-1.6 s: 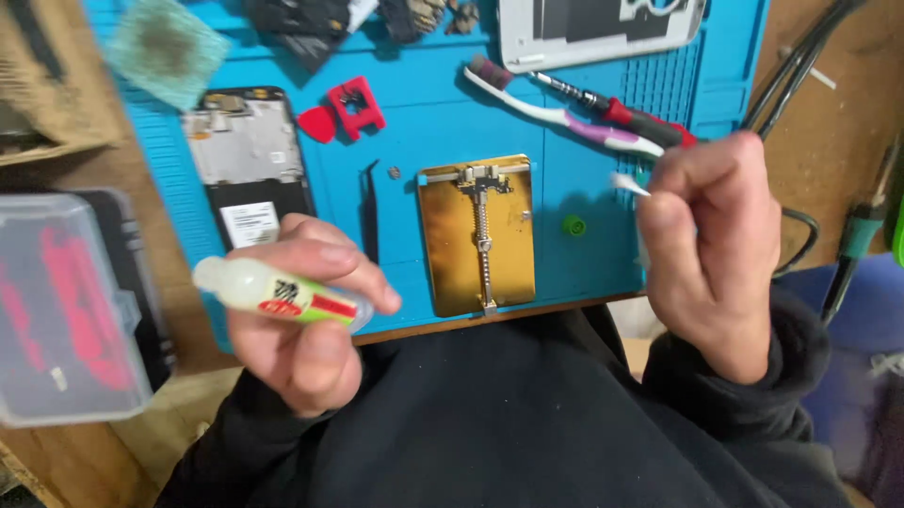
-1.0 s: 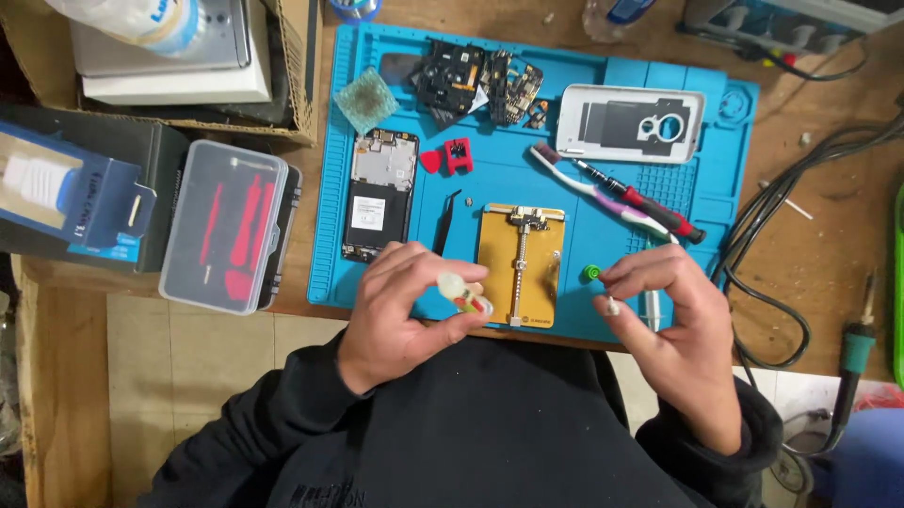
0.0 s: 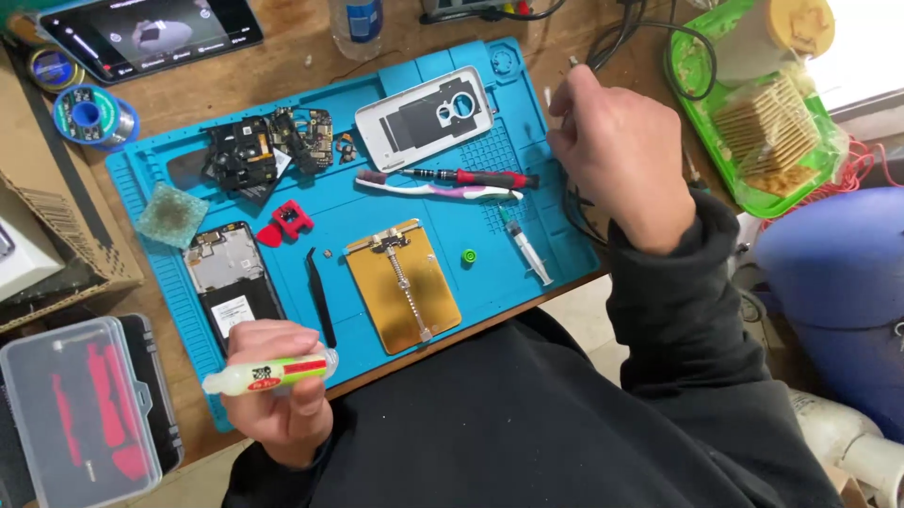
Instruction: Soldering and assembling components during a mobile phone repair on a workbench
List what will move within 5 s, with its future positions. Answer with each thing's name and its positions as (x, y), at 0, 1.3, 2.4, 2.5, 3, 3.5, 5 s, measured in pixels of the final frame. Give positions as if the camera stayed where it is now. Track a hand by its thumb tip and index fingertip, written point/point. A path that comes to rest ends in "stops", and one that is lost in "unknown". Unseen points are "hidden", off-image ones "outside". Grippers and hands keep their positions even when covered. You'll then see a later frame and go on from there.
flux syringe tube with green label: (271, 374) (341, 322) (356, 332) (356, 328) (272, 261) (205, 66) (205, 66)
small green cap: (469, 257) (469, 257) (387, 296) (391, 293) (288, 204) (245, 40) (245, 40)
white cotton swab: (573, 63) (523, 120) stops
left hand: (308, 379)/(308, 347) (335, 344)/(339, 306) (343, 353)/(338, 315) (347, 354)/(338, 315) (303, 356)/(221, 294) (299, 337)/(294, 307) (329, 358)/(350, 332)
right hand: (571, 127)/(570, 108) (446, 261)/(421, 228) (371, 318)/(379, 307) (374, 319)/(381, 307) (245, 228)/(237, 209) (236, 185)/(247, 152) (332, 270)/(298, 226)

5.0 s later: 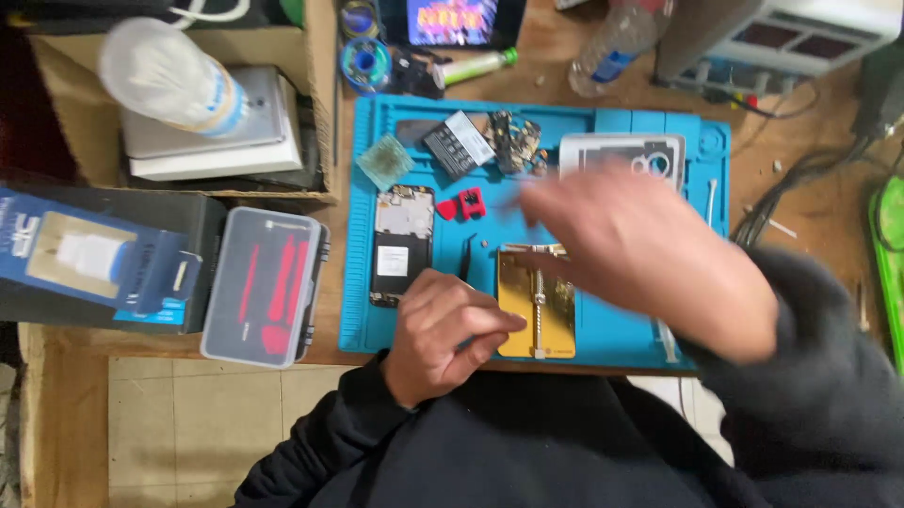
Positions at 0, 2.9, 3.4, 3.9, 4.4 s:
pink spool of copper desoldering wick: hidden hidden hidden outside (507, 262)
left hand: (505, 334)/(520, 321) outside outside outside (507, 256)/(493, 227)

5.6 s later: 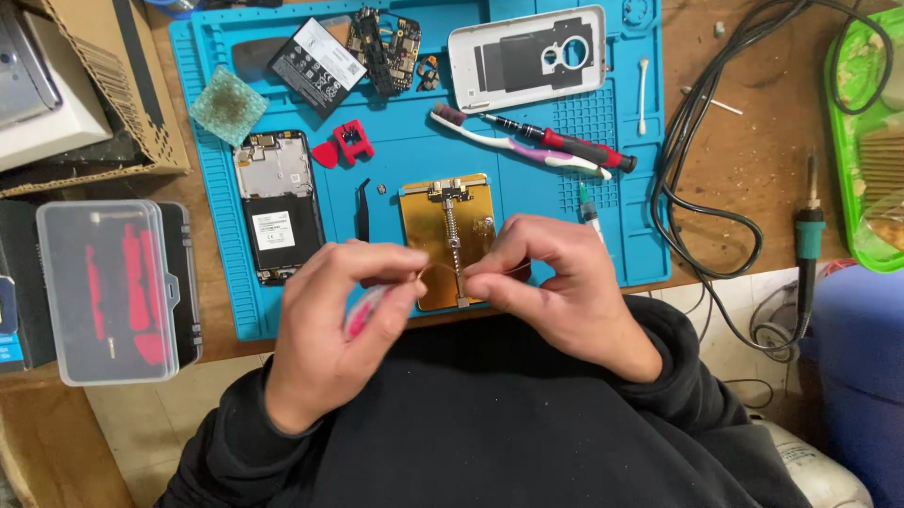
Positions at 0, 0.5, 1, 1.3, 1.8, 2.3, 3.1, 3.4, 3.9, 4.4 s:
pink spool of copper desoldering wick: (367, 309) (376, 341) (370, 335) (371, 340) (359, 281) hidden hidden (357, 261) (364, 281) (344, 255)
black curved tweezers: (363, 212) (363, 212) (363, 212) (363, 212) (363, 212) (363, 212) (363, 212) (363, 212) (364, 212) (356, 238)
left hand: (418, 286)/(416, 266) (440, 318)/(430, 325) (427, 319)/(416, 338) (432, 322)/(417, 337) (418, 279)/(412, 275) (439, 272)/(441, 270) (447, 270)/(448, 269) (411, 240)/(377, 236) (369, 217)/(343, 218) (385, 228)/(374, 222)
right hand: (466, 283)/(478, 281) (461, 288)/(480, 300) (517, 259)/(514, 276) (478, 294)/(487, 296) (440, 290)/(463, 293) (467, 269)/(481, 273) (465, 270)/(481, 275) (464, 273)/(476, 279) (460, 302)/(473, 297) (471, 262)/(480, 267)

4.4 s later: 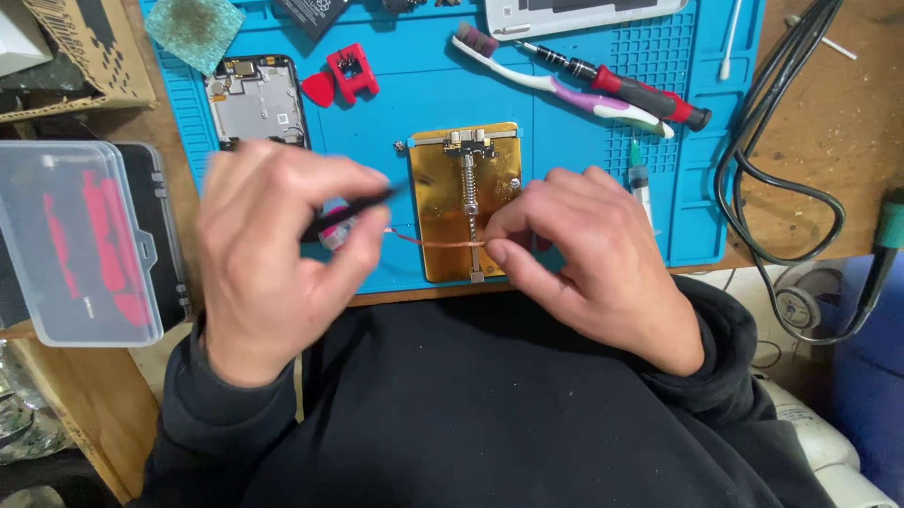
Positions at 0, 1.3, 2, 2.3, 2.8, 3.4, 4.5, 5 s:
pink spool of copper desoldering wick: (336, 226) hidden hidden (359, 205) (386, 202) (387, 218) stops
black curved tweezers: (346, 213) (431, 231) (436, 225) (445, 226) (386, 212) (384, 176) hidden (372, 175)
soldering iron with teal grip: (890, 223) (890, 223) (890, 223) (890, 223) (890, 223) (890, 223) (890, 223) (882, 204)
left hand: (385, 198)/(370, 190) (414, 240)/(422, 213) (418, 215)/(422, 210) (402, 211)/(430, 213) (394, 226)/(363, 206) (392, 155)/(382, 190) unknown
right hand: (489, 242)/(499, 248) (498, 226)/(500, 241) (500, 215)/(494, 210) (492, 219)/(486, 210) (480, 209)/(489, 230) (535, 175)/(539, 164) outside (878, 240)/(892, 247)

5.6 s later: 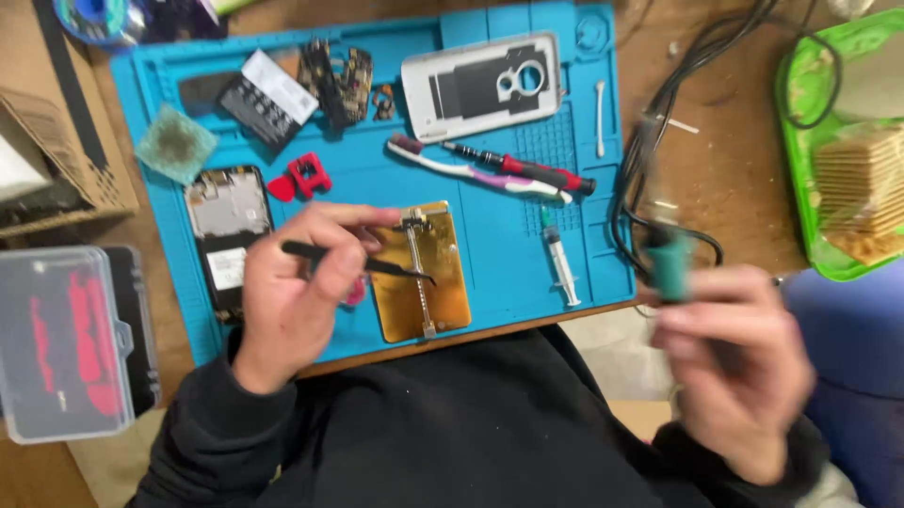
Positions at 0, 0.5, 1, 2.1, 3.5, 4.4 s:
pink spool of copper desoldering wick: (355, 289) (376, 316) hidden (370, 353) (374, 296) (374, 296)
black curved tweezers: (359, 262) (369, 295) (351, 281) (297, 346) (345, 256) (351, 257)
soldering iron with teal grip: (668, 264) (392, 264) (372, 255) (511, 297) (508, 249) (481, 228)
left hand: (353, 243)/(359, 270) (355, 279)/(383, 292) (334, 268)/(365, 273) (282, 328)/(298, 349) (348, 245)/(353, 265) (354, 245)/(357, 269)
right hand: (670, 341)/(670, 321) (417, 318)/(459, 300) (535, 440)/(549, 462) (561, 366)/(568, 337) (547, 280)/(536, 267) (516, 264)/(515, 251)

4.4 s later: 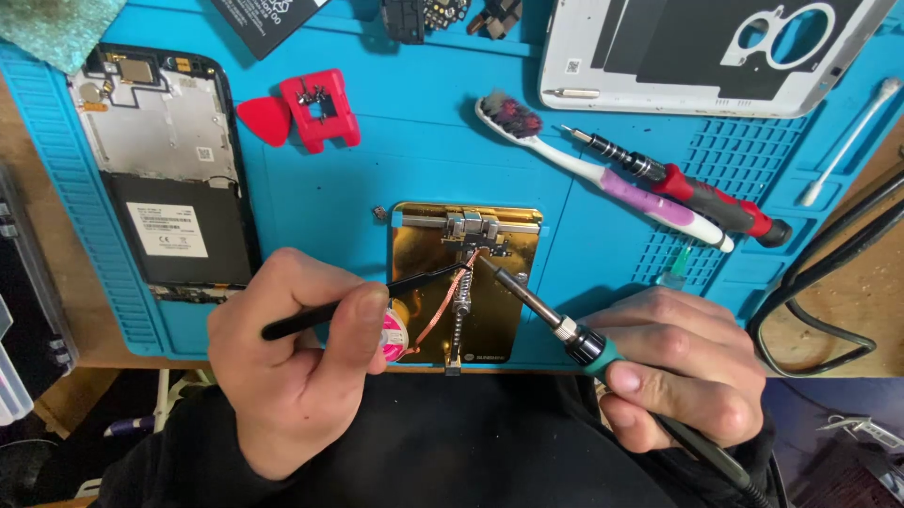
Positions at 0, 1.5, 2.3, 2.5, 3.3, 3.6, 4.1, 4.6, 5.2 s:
left hand: (372, 289)/(370, 312) (370, 289)/(361, 314) (369, 289)/(358, 317) (369, 290)/(353, 319) (367, 289)/(356, 311) (357, 287)/(343, 311) (370, 275)/(372, 302) stops
right hand: (619, 404)/(623, 375) (604, 401)/(613, 376) (611, 409)/(617, 379) (603, 398)/(613, 377) (601, 397)/(612, 379) (627, 409)/(642, 385) (626, 414)/(641, 385) (614, 410)/(627, 385) (604, 403)/(620, 385)

